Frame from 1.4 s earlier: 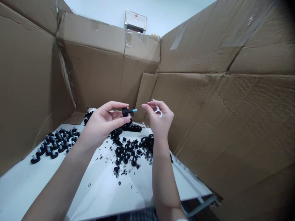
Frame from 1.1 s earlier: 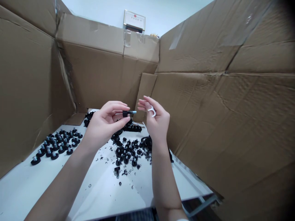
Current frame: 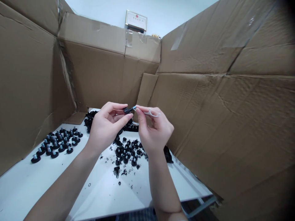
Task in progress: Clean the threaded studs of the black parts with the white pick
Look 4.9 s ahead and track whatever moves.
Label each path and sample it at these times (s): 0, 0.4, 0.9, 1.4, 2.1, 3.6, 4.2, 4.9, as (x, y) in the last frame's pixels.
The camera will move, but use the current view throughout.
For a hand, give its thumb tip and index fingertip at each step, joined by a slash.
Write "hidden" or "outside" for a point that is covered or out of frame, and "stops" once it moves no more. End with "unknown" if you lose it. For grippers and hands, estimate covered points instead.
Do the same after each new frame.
white floss pick: (148, 113) (150, 109) (150, 114) (148, 120) (162, 111) (161, 113) (169, 110) (175, 110)
black knob with threaded stud: (129, 110) (129, 110) (129, 113) (130, 122) (127, 111) (126, 113) (119, 109) (104, 104)
left hand: (132, 114)/(128, 107) (132, 116)/(129, 107) (130, 118)/(130, 109) (131, 127)/(135, 121) (128, 117)/(125, 110) (127, 119)/(124, 112) (119, 113)/(115, 107) (105, 107)/(100, 101)
right hand: (140, 111)/(136, 111) (142, 108)/(137, 105) (134, 115)/(136, 109) (135, 118)/(134, 121) (150, 104)/(152, 104) (150, 107)/(151, 105) (158, 104)/(159, 102) (164, 104)/(166, 102)

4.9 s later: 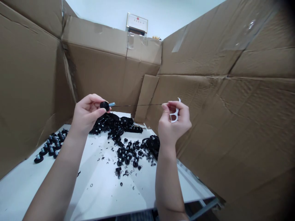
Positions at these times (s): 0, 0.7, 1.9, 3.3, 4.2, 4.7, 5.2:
white floss pick: (177, 112) (192, 113) (140, 113) (181, 108) (142, 122) (139, 121) (142, 122)
black knob with threaded stud: (106, 106) (56, 92) (129, 110) (98, 103) (127, 122) (125, 120) (128, 123)
left hand: (107, 109)/(103, 103) (53, 95)/(60, 93) (131, 115)/(126, 110) (101, 108)/(94, 103) (131, 119)/(129, 121) (129, 123)/(127, 118) (131, 128)/(128, 121)
right hand: (165, 105)/(168, 104) (181, 105)/(183, 104) (132, 109)/(128, 112) (175, 104)/(168, 106) (128, 122)/(128, 124) (128, 121)/(127, 123) (132, 122)/(129, 125)

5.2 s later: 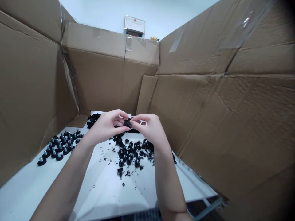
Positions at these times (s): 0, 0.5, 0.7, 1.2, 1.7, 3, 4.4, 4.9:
white floss pick: (142, 122) (144, 118) (146, 117) (159, 115) (164, 114) (154, 115) (152, 123) (150, 119)
black knob with threaded stud: (128, 123) (132, 124) (129, 114) (119, 111) (106, 105) (84, 149) stops
black knob with threaded stud: hidden hidden hidden hidden hidden (123, 143) (125, 113) (128, 114)
left hand: (131, 128)/(128, 121) (135, 129)/(135, 125) (127, 116)/(124, 109) (115, 107)/(121, 104) (107, 105)/(105, 100) (127, 144)/(126, 141) (122, 109)/(129, 111) (123, 110)/(131, 117)
right hand: (132, 123)/(129, 125) (134, 118)/(133, 120) (136, 117)/(136, 118) (152, 112)/(149, 113) (159, 111)/(158, 111) (148, 110)/(145, 113) (143, 115)/(138, 103) (139, 116)/(135, 116)

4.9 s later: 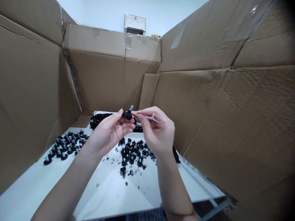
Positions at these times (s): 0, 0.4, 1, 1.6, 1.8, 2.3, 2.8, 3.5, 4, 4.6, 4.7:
white floss pick: (150, 117) (150, 116) (151, 119) (153, 120) (154, 121) (152, 123) (152, 121) (157, 123) (155, 123) (158, 124) (159, 123)
left hand: (124, 109)/(131, 116) (128, 113)/(128, 113) (131, 121)/(128, 113) (133, 120)/(129, 112) (132, 121)/(129, 112) (131, 122)/(130, 113) (129, 123)/(132, 116) (126, 121)/(127, 113) (125, 122)/(127, 117) (130, 125)/(128, 115) (130, 125)/(129, 116)
right hand: (140, 115)/(136, 115) (140, 114)/(136, 116) (140, 117)/(136, 118) (141, 118)/(138, 120) (141, 119)/(139, 121) (140, 120)/(138, 121) (139, 118)/(138, 120) (151, 119)/(142, 108) (145, 121)/(141, 120) stops

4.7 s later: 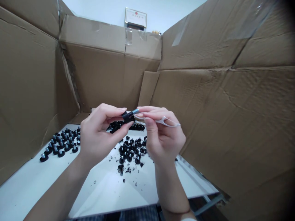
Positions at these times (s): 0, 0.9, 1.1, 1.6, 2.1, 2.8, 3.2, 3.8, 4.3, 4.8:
white floss pick: (159, 121) (147, 121) (146, 121) (158, 114) (160, 117) (156, 119) (156, 120) (156, 123) (162, 125) (162, 127)
black knob with threaded stud: (130, 116) (124, 117) (125, 121) (125, 120) (126, 115) (128, 116) (128, 117) (129, 122) (130, 123) (130, 124)
left hand: (129, 123)/(128, 113) (124, 123)/(126, 112) (124, 127)/(129, 116) (126, 126)/(125, 115) (122, 108)/(133, 115) (121, 111)/(136, 117) (122, 111)/(135, 117) (127, 111)/(135, 120) (126, 114)/(132, 121) (127, 114)/(131, 124)
right hand: (146, 118)/(143, 119) (134, 122)/(131, 122) (137, 122)/(132, 124) (146, 114)/(146, 100) (148, 116)/(144, 111) (146, 117)/(140, 114) (146, 117)/(140, 115) (147, 120)/(143, 117) (153, 122)/(148, 119) (150, 123)/(146, 121)

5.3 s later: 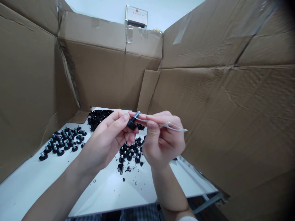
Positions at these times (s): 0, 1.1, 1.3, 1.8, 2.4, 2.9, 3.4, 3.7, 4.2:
white floss pick: (162, 125) (161, 122) (154, 121) (156, 116) (153, 113) (157, 115) (162, 117) (159, 117) (158, 116)
black knob with threaded stud: (133, 122) (126, 119) (122, 115) (118, 103) (120, 104) (124, 107) (124, 110) (124, 109) (131, 112)
left hand: (129, 113)/(136, 122) (128, 124)/(127, 115) (123, 120)/(123, 110) (118, 109)/(117, 97) (120, 113)/(118, 96) (125, 116)/(123, 101) (124, 117)/(121, 107) (126, 116)/(122, 107) (131, 119)/(129, 111)
right hand: (150, 121)/(145, 119) (150, 121)/(145, 116) (143, 119)/(136, 113) (141, 109)/(135, 104) (135, 114)/(135, 106) (138, 114)/(139, 109) (140, 115)/(143, 111) (139, 115)/(139, 112) (139, 113)/(140, 111)

